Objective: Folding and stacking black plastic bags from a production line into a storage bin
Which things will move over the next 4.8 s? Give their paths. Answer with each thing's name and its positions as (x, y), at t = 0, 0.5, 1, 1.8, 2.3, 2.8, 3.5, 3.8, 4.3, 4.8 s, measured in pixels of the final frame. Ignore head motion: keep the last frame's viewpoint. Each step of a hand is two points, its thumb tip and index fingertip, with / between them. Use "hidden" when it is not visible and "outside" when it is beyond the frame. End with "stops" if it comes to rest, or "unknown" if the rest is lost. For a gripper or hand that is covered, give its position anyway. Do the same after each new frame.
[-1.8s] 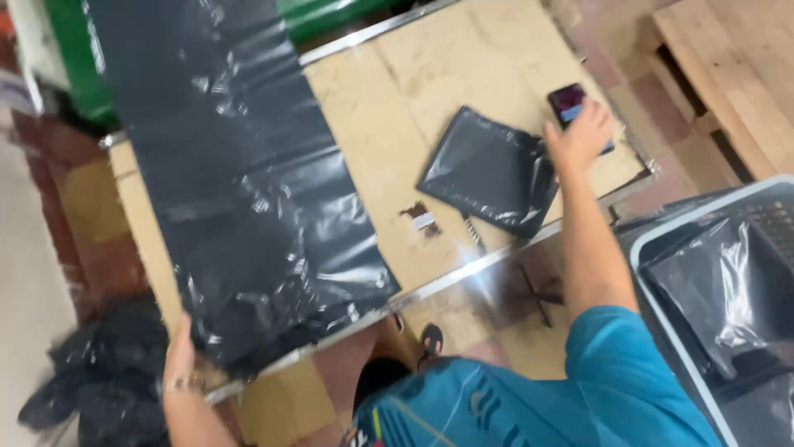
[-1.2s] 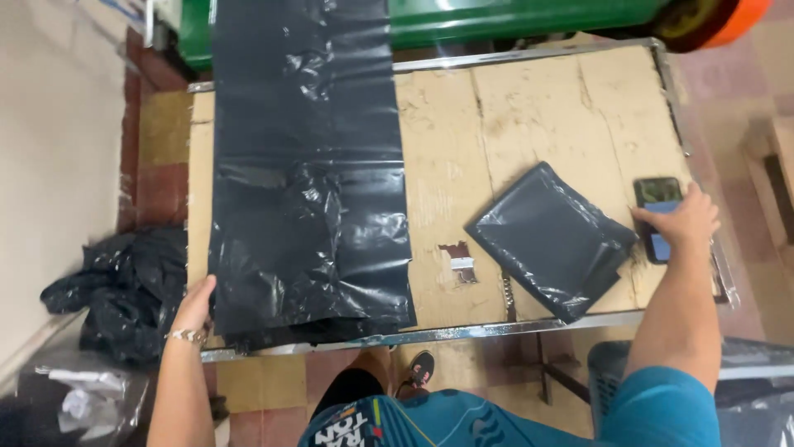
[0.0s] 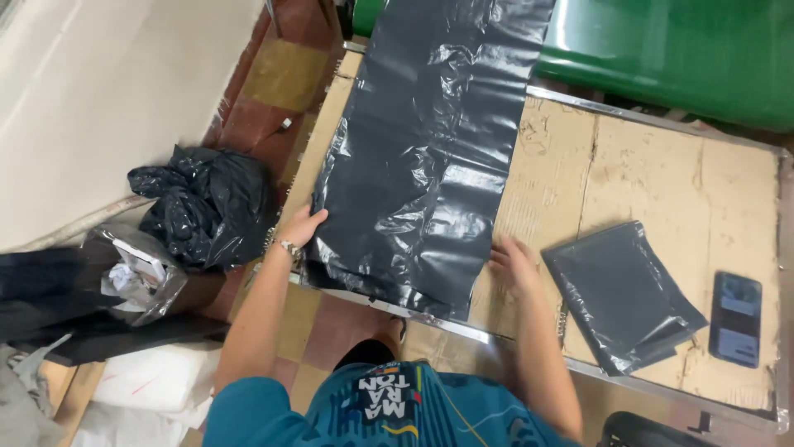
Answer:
black plastic bag: (428, 149) (423, 194) (432, 164) (429, 187) (429, 200) (418, 230) (418, 244) (443, 261) (451, 268) (631, 307)
left hand: (335, 210)/(326, 210) (307, 253)/(298, 228) (320, 111)/(346, 110) (348, 237)/(334, 231) (424, 186)/(427, 160) (358, 157)/(382, 177) (351, 294)/(343, 289) (411, 218)/(406, 236) (430, 235)/(422, 226) (602, 255)/(606, 234)
right hand: (498, 233)/(504, 237) (489, 286)/(502, 277) (556, 191)/(543, 196) (500, 294)/(514, 286) (490, 154)/(511, 116) (482, 220)/(486, 224) (362, 307)/(369, 266) (438, 322)/(435, 325) (456, 303)/(449, 309) (637, 350)/(648, 352)

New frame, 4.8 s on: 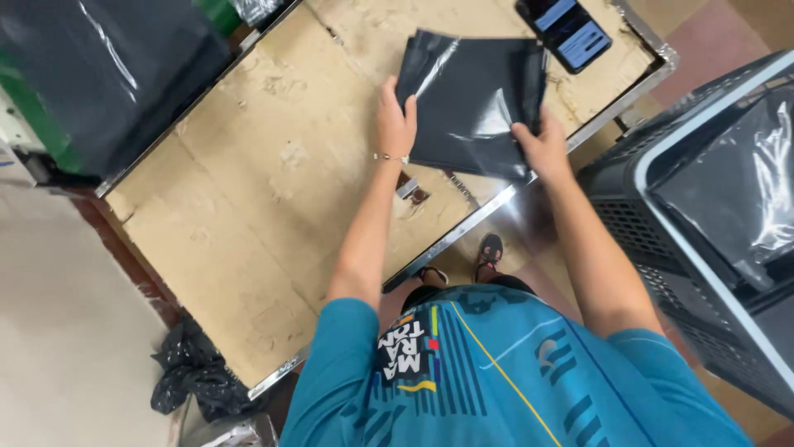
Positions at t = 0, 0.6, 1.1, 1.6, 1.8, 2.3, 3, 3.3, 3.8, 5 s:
black plastic bag: (471, 106) (512, 121) outside hidden hidden hidden hidden hidden hidden hidden
black plastic bag: (105, 75) (105, 75) (105, 75) (105, 75) (105, 75) (97, 109) (229, 201) (245, 240) (221, 279) (213, 186)
left hand: (408, 99)/(393, 79) (473, 127)/(473, 103) (578, 218)/(567, 180) (380, 203)/(372, 195) (320, 216)/(318, 212) (283, 227)/(286, 223) (241, 293)/(238, 293) (270, 316)/(264, 318) (137, 339)/(143, 304) (183, 188)/(223, 171)
right hand: (511, 127)/(520, 118) (536, 119)/(565, 42) outside (764, 101)/(744, 95) (404, 108)/(402, 94) (229, 119)/(239, 104) (346, 200)/(352, 179) (369, 237)/(356, 204) (378, 140)/(367, 141) (251, 95)/(240, 86)

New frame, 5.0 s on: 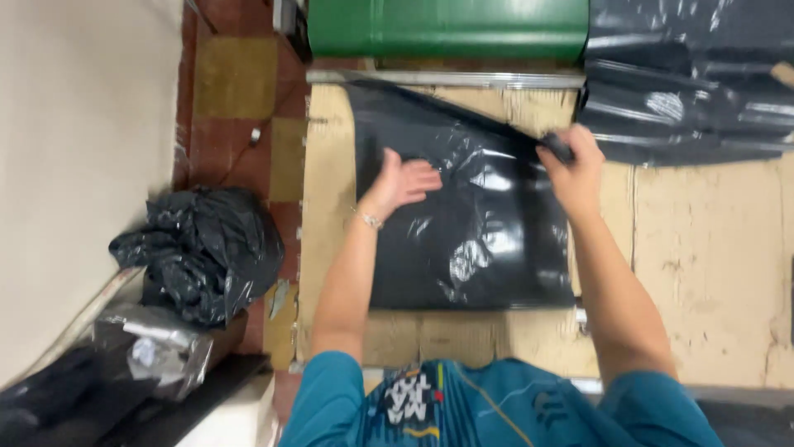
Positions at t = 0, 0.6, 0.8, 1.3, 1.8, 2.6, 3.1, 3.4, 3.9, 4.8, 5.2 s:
black plastic bag: (465, 211) (464, 251) (460, 255) (456, 265) (485, 274) (419, 277) stops
black plastic bag: (689, 81) (689, 81) (689, 81) (689, 81) (689, 81) (739, 86) (770, 192) (677, 252) outside (644, 220) (668, 235)
left hand: (390, 157)/(429, 168) (435, 208)/(418, 178) (452, 246)/(437, 205) (414, 352)/(403, 344) (415, 257)/(407, 240) (602, 171)/(594, 164) (633, 225)/(630, 215) (497, 236)/(520, 244) outside (540, 168)/(551, 148) (605, 198)/(611, 207)
right hand: (542, 152)/(550, 143) (502, 249)/(501, 217) (446, 238)/(463, 195) (417, 349)/(417, 316) (520, 316)/(502, 319) (745, 161)/(768, 153) outside (738, 306)/(728, 303) outside (723, 145)/(756, 124) (731, 164)/(744, 160)

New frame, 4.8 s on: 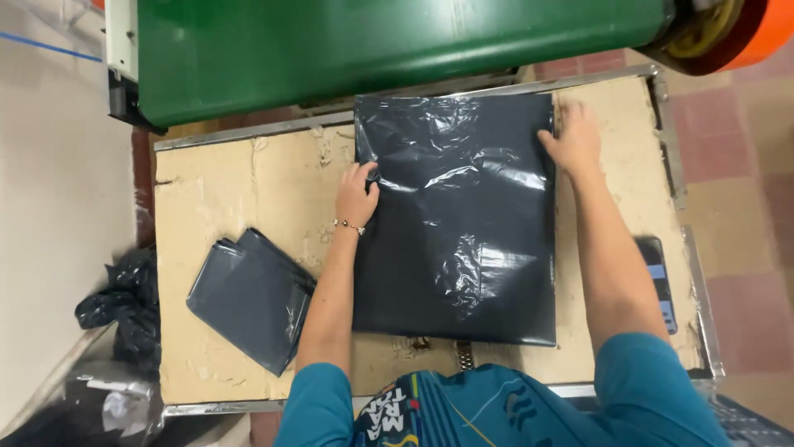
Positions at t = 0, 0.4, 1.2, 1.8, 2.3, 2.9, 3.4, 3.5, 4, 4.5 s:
black plastic bag: (251, 299) (251, 299) (251, 299) (251, 299) (251, 299) (281, 294) (294, 322) (287, 323) hidden hidden
black plastic bag: (455, 221) (458, 232) (452, 280) (519, 305) (533, 321) (466, 380) (295, 285) (286, 292) (265, 314) (305, 302)
left hand: (374, 185)/(376, 166) (429, 204)/(444, 211) (391, 334)/(387, 330) (465, 250)/(468, 270) (497, 288)/(491, 275) (212, 287)/(201, 282) (227, 264)/(233, 260) (206, 265)/(235, 266) (247, 268)/(222, 254) (300, 256)/(296, 239)
right hand: (536, 136)/(559, 112) (519, 157)/(527, 151) (454, 350)/(448, 317) (530, 361)/(519, 366) (544, 369)/(547, 367) (492, 374)/(499, 352) (341, 321)/(349, 312) (327, 311)/(336, 303) (272, 362)/(267, 341) (306, 356)/(305, 328)

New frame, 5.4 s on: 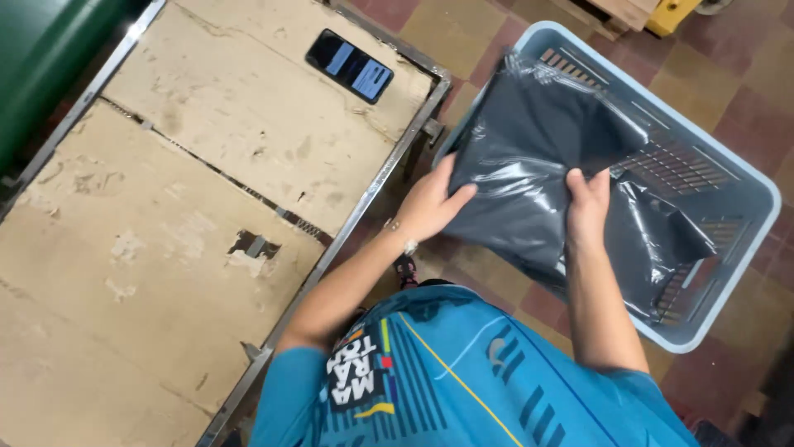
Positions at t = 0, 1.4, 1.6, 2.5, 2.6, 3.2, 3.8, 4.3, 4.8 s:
black plastic bag: (540, 161) (525, 169) (523, 170) hidden hidden hidden hidden hidden hidden
black plastic bag: hidden hidden hidden outside outside outside (32, 381) (90, 349) (47, 367)
black plastic bag: hidden hidden hidden outside outside outside (73, 213) stops
left hand: (474, 189)/(459, 152) (512, 207)/(501, 203) (506, 221)/(499, 211) (4, 231)/(24, 229) outside/(13, 224) outside/(1, 280) (170, 419)/(181, 430) (148, 397)/(148, 410) (51, 351)/(35, 340)
right hand: (568, 167)/(590, 142) (516, 125)/(529, 81) (530, 115)/(553, 66) (136, 55)/(131, 74) (124, 50)/(123, 71) (115, 85)/(126, 95) (151, 288)/(194, 282) (225, 284)/(225, 270) (223, 295)/(224, 269)

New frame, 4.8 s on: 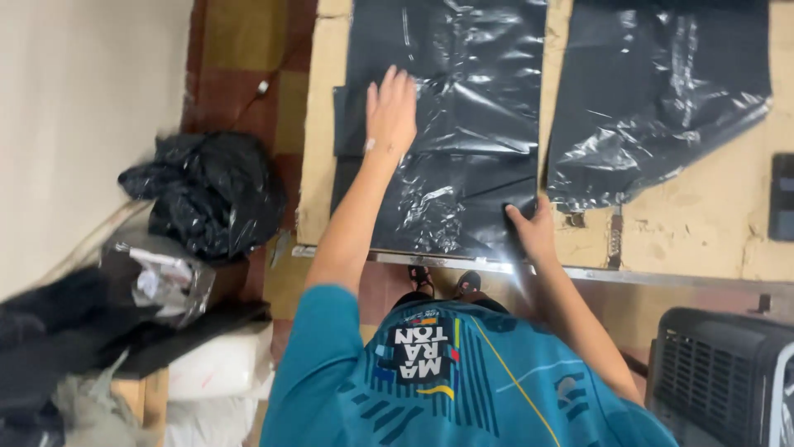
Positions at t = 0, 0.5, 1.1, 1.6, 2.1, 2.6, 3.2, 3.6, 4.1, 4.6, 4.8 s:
black plastic bag: (440, 124) (450, 100) (442, 126) (468, 201) (484, 97) (462, 73) (461, 67) (451, 133) (442, 150) (472, 168) (445, 167)
left hand: (404, 102)/(408, 85) (419, 195)/(420, 186) (436, 262)/(428, 224) (316, 295)/(325, 282) (336, 83)/(336, 73) (370, 13)/(351, 4) (383, 42)/(426, 68) (353, 94)/(351, 94) (399, 240)/(389, 234) (394, 160)/(384, 149) (381, 159)/(362, 133)
right hand: (510, 206)/(529, 192) (517, 200)/(511, 194) (503, 207)/(521, 194) (621, 280)/(602, 248) (618, 124)/(637, 137) (537, 11)/(549, 9) (521, 39)/(535, 21) (543, 185)/(530, 176) (413, 228)/(407, 197) (499, 208)/(482, 214) (652, 167)/(646, 169)

